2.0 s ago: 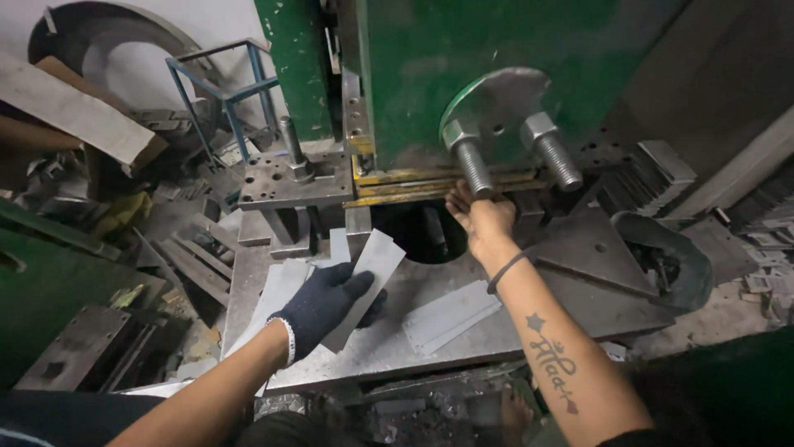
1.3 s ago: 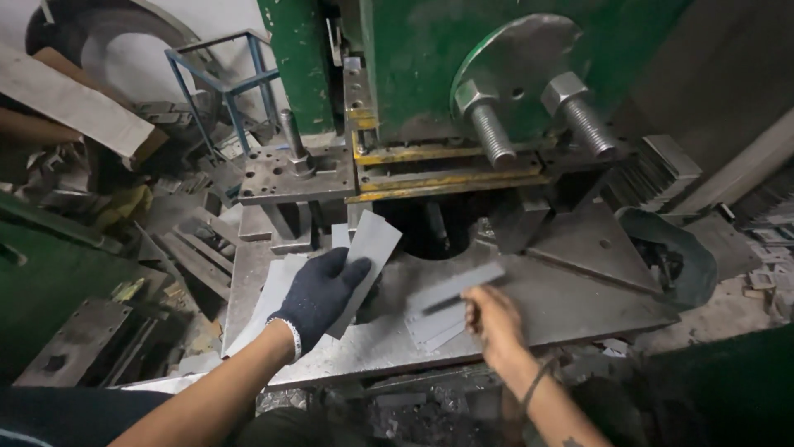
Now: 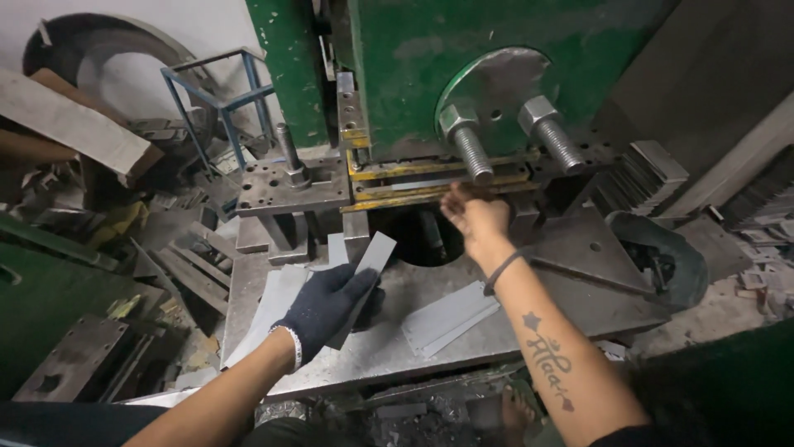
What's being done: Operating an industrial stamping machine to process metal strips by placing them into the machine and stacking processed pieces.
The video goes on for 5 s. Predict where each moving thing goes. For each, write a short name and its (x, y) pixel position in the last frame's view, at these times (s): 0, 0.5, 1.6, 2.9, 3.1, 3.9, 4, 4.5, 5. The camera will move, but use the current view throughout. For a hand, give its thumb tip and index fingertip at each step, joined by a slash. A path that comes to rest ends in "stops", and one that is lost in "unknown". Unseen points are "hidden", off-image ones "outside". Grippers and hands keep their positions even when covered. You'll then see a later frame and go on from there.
grey metal strip: (432, 183) (431, 185) (445, 304) (446, 311) (446, 311) (446, 311) (446, 311) hidden hidden
grey metal strip: (363, 284) (357, 286) (357, 284) (432, 181) (433, 181) (441, 253) (442, 262) (446, 310) (443, 308)
left hand: (386, 273)/(383, 282) (373, 277)/(365, 285) (366, 270)/(367, 268) (363, 353)/(358, 348) (362, 360)/(355, 352) (350, 372)/(349, 358) (351, 370)/(348, 356) (355, 338)/(341, 332) (311, 282)/(295, 283)
right hand: (458, 191)/(461, 191) (458, 186)/(469, 192) (469, 305)/(466, 309) (452, 190)/(456, 189) (457, 186)/(462, 188) (459, 188)/(459, 186) (461, 190)/(461, 184) (462, 317)/(460, 316) (311, 401)/(321, 343)

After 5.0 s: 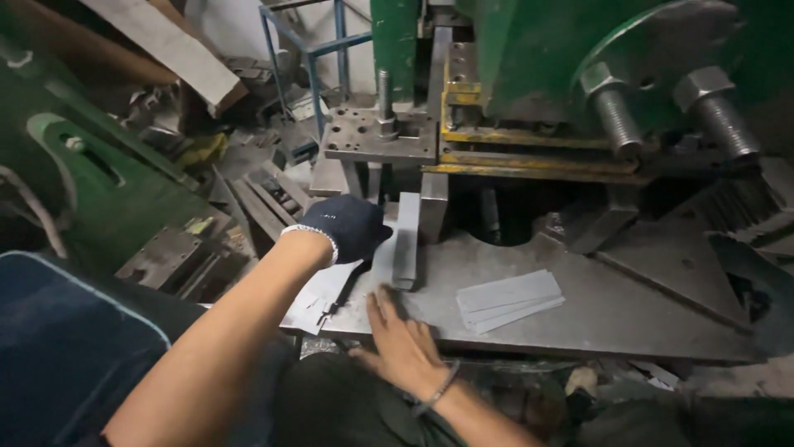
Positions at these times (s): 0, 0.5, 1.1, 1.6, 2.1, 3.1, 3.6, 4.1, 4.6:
bunch of grey metal strips: (406, 238) (406, 238) (406, 238) (407, 233) (403, 241) (447, 235) (452, 252) (444, 276) (453, 287)
left hand: (381, 235)/(364, 233) (374, 231)/(363, 230) (361, 239)/(352, 232) (378, 247)/(369, 242) (409, 261)/(389, 282) (466, 230)/(465, 261) (476, 267)/(456, 271) (471, 284)/(460, 291) (468, 304)/(482, 290)
right hand: (357, 348)/(375, 296) (396, 322)/(391, 316) (407, 240)/(404, 238) (396, 269)/(423, 248) (409, 288)/(414, 276) (437, 292)/(430, 286) (499, 215)/(493, 194) (471, 229)/(485, 211) (504, 244)/(499, 233)

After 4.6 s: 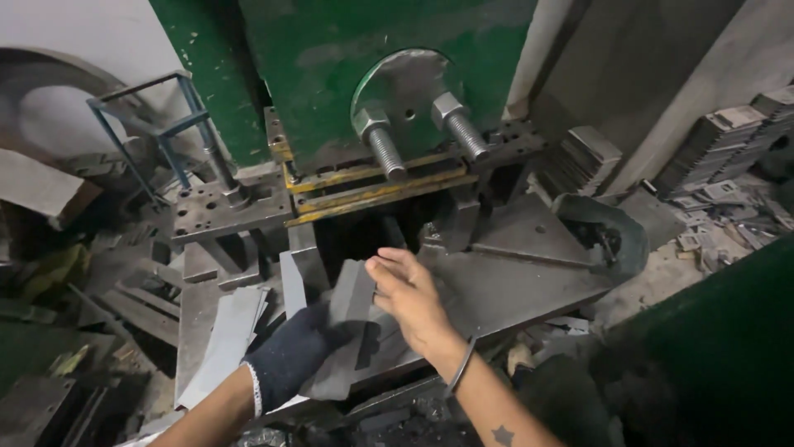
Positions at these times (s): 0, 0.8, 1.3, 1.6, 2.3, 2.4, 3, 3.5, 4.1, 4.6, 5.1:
bunch of grey metal strips: (341, 327) (309, 309) (312, 314) (316, 318) (316, 315) (316, 316) (327, 318) (302, 310) (302, 311) (302, 318) (302, 317)
grey metal strip: hidden (403, 206) (384, 187) (381, 185) (398, 241) (401, 250) (417, 305) (402, 312) stops
grey metal strip: hidden hidden hidden hidden hidden hidden hidden (378, 208) (374, 189) stops
left hand: (356, 337)/(369, 318) (329, 290)/(327, 294) (327, 298)/(335, 304) (352, 303)/(340, 311) (341, 309)/(335, 309) (348, 312)/(326, 304) (345, 319)/(330, 313) (313, 293)/(317, 296) (318, 296)/(318, 301) (319, 300)/(320, 305) (316, 304)/(325, 309)
right hand: (373, 270)/(371, 260) (407, 210)/(414, 212) (401, 195)/(400, 189) (395, 190)/(403, 193) (406, 195)/(407, 185) (404, 190)/(402, 187) (403, 309)/(400, 314) (399, 203)/(407, 206) (396, 193)/(407, 188) (402, 196)/(408, 190) (402, 197)/(401, 189)

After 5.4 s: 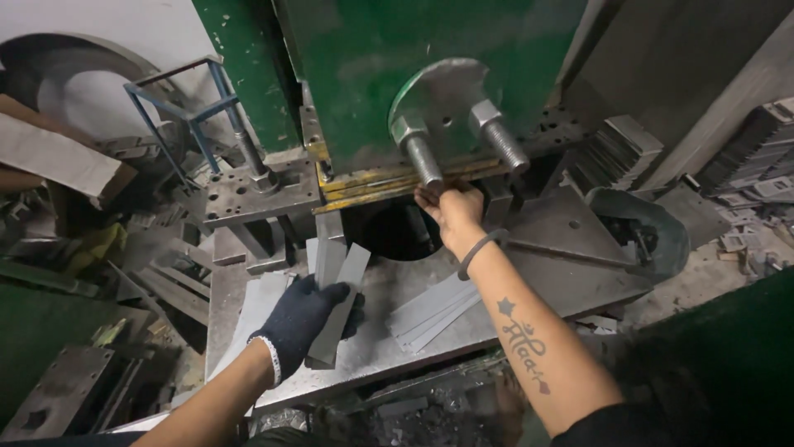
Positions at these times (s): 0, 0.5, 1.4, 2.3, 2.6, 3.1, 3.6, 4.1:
grey metal strip: (411, 186) (416, 203) (425, 306) stops
grey metal strip: hidden hidden (403, 255) (412, 181) (410, 181) (408, 180) (407, 175) hidden
left hand: (342, 292)/(352, 295) (342, 288)/(349, 289) (358, 293)/(353, 296) (355, 297)/(357, 302) (355, 300)/(358, 311) (360, 304)/(361, 307) (359, 305)/(362, 309) (346, 297)/(358, 301)
right hand: (436, 190)/(441, 179) (436, 210)/(435, 208) (421, 254)/(427, 252) (445, 193)/(442, 180) (418, 189)/(420, 188) (423, 184)/(424, 185) (429, 180)/(433, 185) (437, 171)/(434, 172)

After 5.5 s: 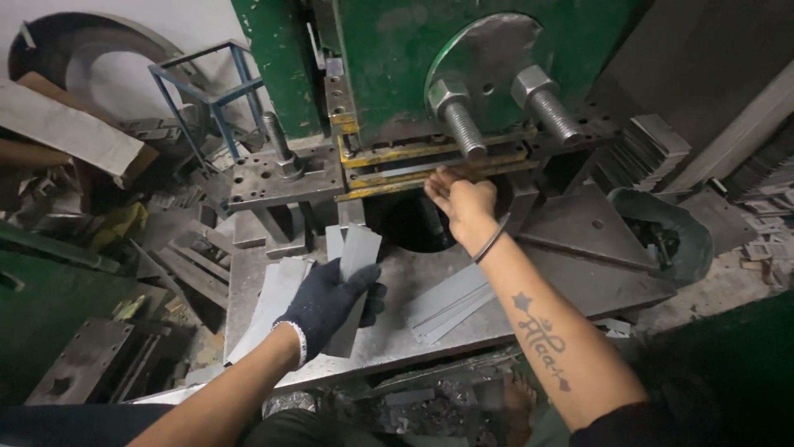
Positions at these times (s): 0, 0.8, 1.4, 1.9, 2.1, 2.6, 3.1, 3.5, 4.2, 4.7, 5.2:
bunch of grey metal strips: (351, 289) (357, 295) (365, 282) (350, 295) (358, 301) (348, 302) (358, 327) (352, 313) (346, 294) (356, 294) (351, 303)
grey metal strip: (427, 168) (429, 164) (438, 246) (445, 304) (447, 307) (428, 311) (428, 311) (428, 311) (428, 311) (428, 311) hidden
grey metal strip: hidden hidden hidden hidden hidden (408, 262) (415, 197) (424, 190) (425, 184) (434, 242) (445, 307)
left hand: (372, 271)/(374, 282) (368, 289)/(377, 286) (383, 269)/(384, 267) (373, 278)/(356, 275) (385, 288)/(361, 279) (379, 282)/(365, 281) (375, 301)/(381, 303) (370, 286)/(364, 284) (357, 283)/(343, 278) (380, 290)/(354, 281) (368, 291)/(350, 280)
right hand: (442, 174)/(443, 175) (447, 166)/(452, 172) (451, 176)/(458, 169) (453, 320)/(454, 322) (444, 317)/(447, 323) (425, 258)/(428, 257) (447, 208)/(454, 199) (459, 200)/(465, 191) (454, 201)/(459, 191) (453, 191)/(458, 185) (458, 310)/(459, 312)

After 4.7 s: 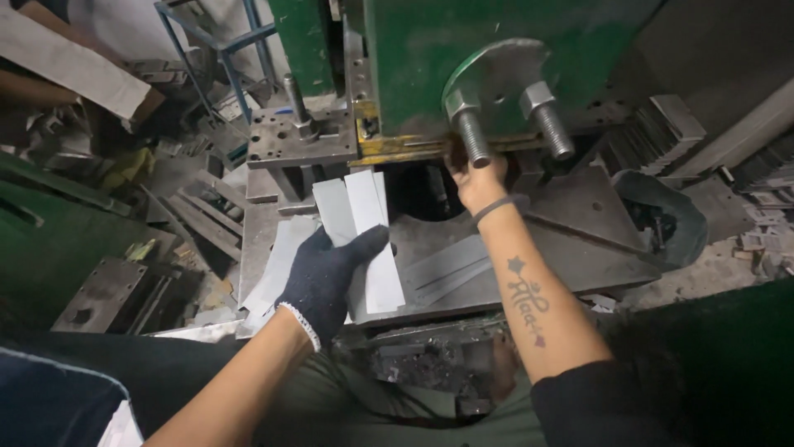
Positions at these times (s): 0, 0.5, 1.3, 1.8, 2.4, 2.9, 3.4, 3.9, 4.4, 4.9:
bunch of grey metal strips: (363, 243) (358, 252) (350, 258) (354, 256) (352, 263) (355, 252) (357, 251) (363, 252) (356, 258) (356, 256)
grey metal strip: (443, 198) (449, 263) (443, 259) (443, 259) (443, 259) (443, 259) (443, 259) hidden hidden hidden
grey metal strip: hidden hidden (431, 140) (427, 144) (429, 142) (430, 137) (432, 144) (447, 254) (433, 257) (433, 257)
grey metal strip: hidden hidden hidden hidden hidden hidden hidden hidden (415, 204) (423, 136)
left hand: (390, 241)/(362, 230) (377, 241)/(358, 230) (364, 244)/(353, 235) (379, 241)/(362, 233) (376, 243)/(362, 235) (375, 238)/(362, 229) (371, 241)/(356, 231) (380, 245)/(360, 232) (395, 243)/(376, 245) (402, 233)/(382, 240)
right hand: (466, 146)/(471, 139) (460, 267)/(462, 269) (448, 149)/(459, 145) (441, 150)/(449, 145) (447, 145)/(459, 144) (449, 145)/(454, 143) (461, 156)/(460, 151) (446, 258)/(448, 263) (427, 205)/(434, 203) (455, 152)/(447, 139)

